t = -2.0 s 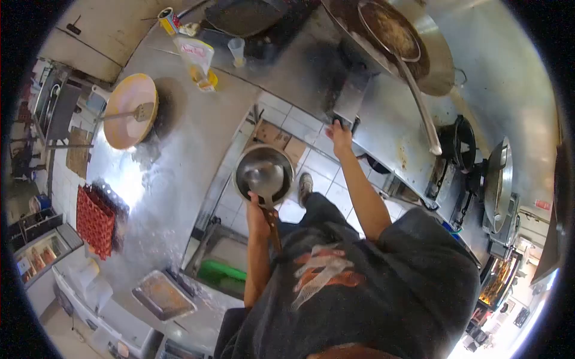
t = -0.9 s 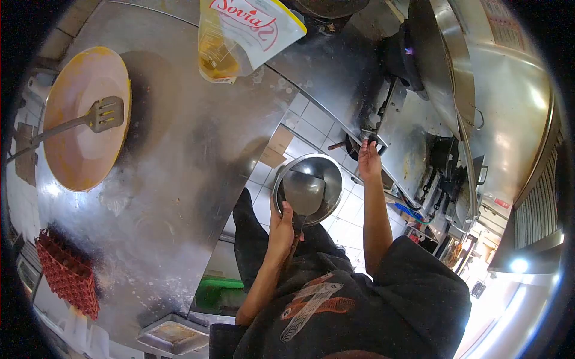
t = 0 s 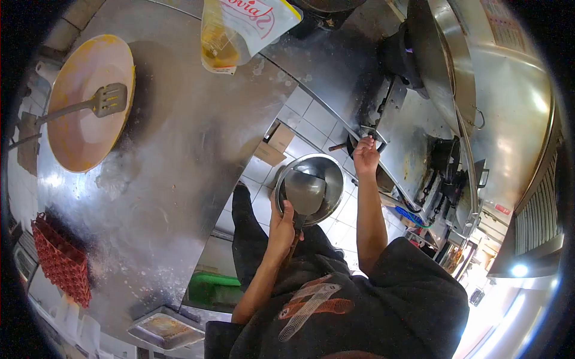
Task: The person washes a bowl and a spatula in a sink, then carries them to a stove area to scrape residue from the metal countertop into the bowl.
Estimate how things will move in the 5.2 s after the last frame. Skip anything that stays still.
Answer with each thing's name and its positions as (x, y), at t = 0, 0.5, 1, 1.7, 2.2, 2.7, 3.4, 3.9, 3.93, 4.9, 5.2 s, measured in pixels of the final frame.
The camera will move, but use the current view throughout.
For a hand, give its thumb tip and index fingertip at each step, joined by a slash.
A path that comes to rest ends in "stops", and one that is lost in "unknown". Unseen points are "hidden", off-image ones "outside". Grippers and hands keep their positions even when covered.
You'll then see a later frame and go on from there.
small steel bowl: (309, 188) (315, 200) (357, 207) (383, 204) (392, 195) (400, 214) (406, 231) (415, 217) (416, 216) (408, 215) (401, 217)
metal spatula with wooden handle: (302, 209) (306, 226) (346, 236) (372, 228) (377, 220) (392, 232) (428, 261) (445, 236) (444, 234) (457, 136) (453, 115)
long-handled mesh strainer: (456, 108) (456, 108) (468, 112) (467, 102) (458, 103) (451, 99) stops
left hand: (288, 200)/(287, 194) (295, 214)/(296, 213) (341, 230)/(338, 224) (372, 228)/(368, 220) (381, 211)/(376, 208) (393, 216)/(387, 224) (401, 240)/(398, 237) (410, 225)/(407, 220) (412, 224)/(408, 219) (407, 227)/(402, 221) (402, 230)/(396, 223)
right hand: (362, 140)/(366, 140) (408, 165)/(398, 161) (494, 186)/(494, 188) (495, 183)/(493, 188) (492, 184)/(488, 182) (389, 257)/(379, 245) (424, 271)/(420, 270) (437, 252)/(435, 248) (437, 250)/(435, 246) (452, 143)/(454, 139) (449, 118)/(452, 114)

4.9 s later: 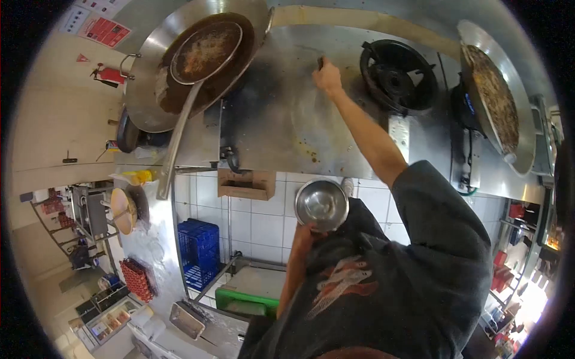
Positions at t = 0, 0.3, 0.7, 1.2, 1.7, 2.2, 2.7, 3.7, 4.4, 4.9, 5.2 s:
small steel bowl: (322, 206) (305, 213) (301, 211) (300, 199) (309, 198) (306, 192) (306, 187) (308, 187) (309, 178) stops
metal spatula with wooden handle: (316, 56) (317, 36) (329, 28) (330, 54) (323, 106) (312, 147) (304, 175) (311, 203) (324, 87) (335, 26) (345, 32)
left hand: (315, 224)/(316, 217) (301, 231)/(300, 222) (294, 227)/(294, 222) (294, 216)/(298, 211) (299, 211)/(303, 209) (299, 207)/(302, 200) (304, 201)/(307, 195) (301, 201)/(305, 193) (301, 187)/(303, 181) (306, 182)/(308, 178) (308, 181)/(310, 177)
right hand: (317, 71)/(323, 61) (313, 44)/(318, 36) (324, 33)/(326, 31) (325, 63)/(330, 58) (322, 125)/(327, 106) (309, 170)/(315, 151) (305, 196)/(309, 180) (316, 223)/(318, 210) (334, 101)/(334, 95) (329, 31)/(334, 28) (336, 40)/(341, 37)

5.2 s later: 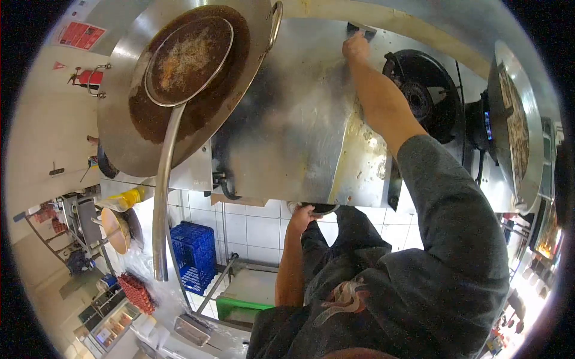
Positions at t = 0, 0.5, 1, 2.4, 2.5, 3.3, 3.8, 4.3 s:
small steel bowl: (314, 207) (318, 205) (319, 205) (322, 206) (321, 205) (309, 207) (303, 205) (310, 204)
metal spatula with wooden handle: (360, 32) (359, 93) (342, 165) (327, 235) (326, 239) (322, 25) (318, 26) (310, 111)
left hand: (312, 207)/(313, 200) (312, 207)/(316, 204) (320, 207)/(323, 206) (315, 218)/(320, 213) (314, 218)/(320, 213) (307, 211)/(312, 207) (309, 208)/(314, 205) (306, 206)/(306, 206)
right hand: (349, 41)/(355, 38) (348, 110)/(359, 102) (335, 191)/(346, 173) (326, 257)/(332, 244) (328, 261)/(332, 249) (321, 36)/(326, 32) (313, 39)/(316, 32) (312, 131)/(315, 117)

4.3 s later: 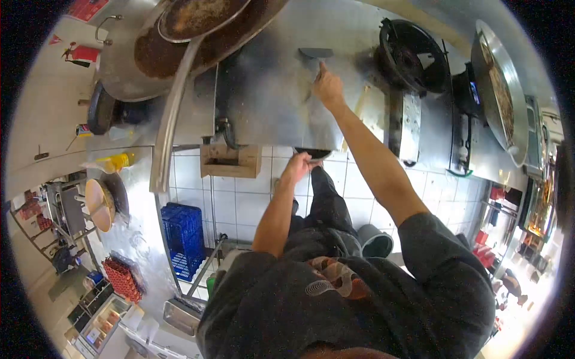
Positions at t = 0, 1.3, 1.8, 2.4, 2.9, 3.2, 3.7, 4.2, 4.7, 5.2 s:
small steel bowl: (314, 153) (301, 161) (297, 161) (293, 164) (292, 157) (285, 156) (286, 157) (274, 159) (270, 158) (268, 156)
metal spatula with wooden handle: (318, 57) (308, 186) (320, 29) outside (287, 31) (284, 101) (278, 184) (267, 109) outside outside
left hand: (309, 155)/(309, 155) (297, 179)/(301, 171) (293, 178)/(297, 171) (293, 177)/(295, 169) (289, 171)/(293, 166) (286, 166)/(291, 163) (280, 173)/(286, 169) (272, 176)/(278, 171) (269, 173)/(272, 166) (268, 163)/(270, 158)
right hand: (319, 74)/(322, 63) (315, 210)/(317, 196) (326, 47)/(329, 39) outside (287, 50)/(289, 38) (283, 129)/(289, 110) (282, 205)/(286, 190) (277, 133)/(279, 119) (292, 8)/(299, 4) outside

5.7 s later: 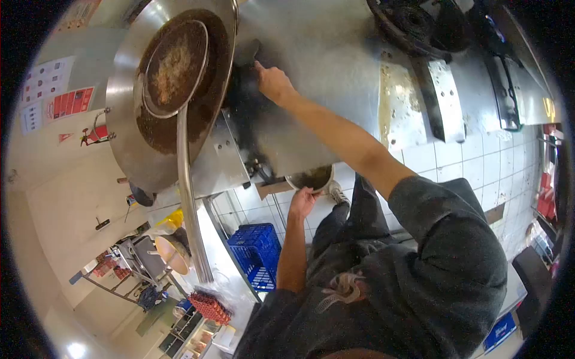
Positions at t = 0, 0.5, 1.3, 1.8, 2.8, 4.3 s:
small steel bowl: (310, 177) (302, 182) (319, 186) (338, 171) (363, 165) (378, 161)
metal spatula with wooden handle: (251, 56) (274, 167) (326, 225) (336, 39) (333, 7) (387, 199)
left hand: (310, 188)/(313, 183) (309, 192)/(314, 187) (319, 205)/(325, 197) (338, 191)/(342, 184) (360, 177)/(365, 173) (376, 180)/(379, 175)
right hand: (263, 78)/(259, 67) (292, 187)/(287, 173) (342, 245)/(343, 232) (341, 63)/(348, 49) (333, 20)/(334, 13) (386, 226)/(391, 211)

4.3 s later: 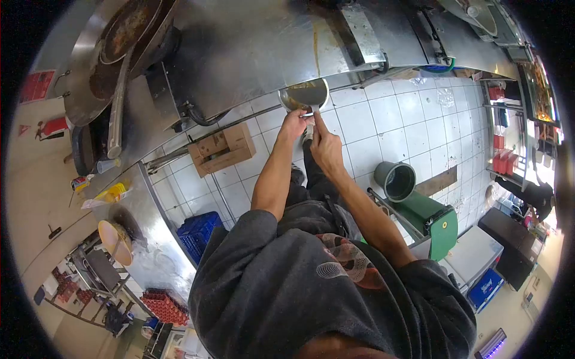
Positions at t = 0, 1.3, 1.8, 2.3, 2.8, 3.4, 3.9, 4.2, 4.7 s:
small steel bowl: (304, 93) (298, 92) (300, 95) (298, 91) (295, 95) (287, 99) (290, 98) (291, 97) (297, 97)
metal spatula with wooden handle: (311, 100) outside outside (278, 27) (301, 96) (299, 93) outside outside outside
left hand: (305, 111)/(308, 107) (297, 94)/(299, 89) (298, 98)/(302, 96) (297, 100)/(300, 94) (296, 110)/(300, 105) (290, 114)/(293, 106) (293, 107)/(295, 102) (292, 101)/(295, 96) (297, 102)/(298, 96)
right hand: (317, 129)/(318, 113) outside outside (287, 39)/(285, 34) (312, 118)/(308, 103) (316, 115)/(312, 101) outside outside outside

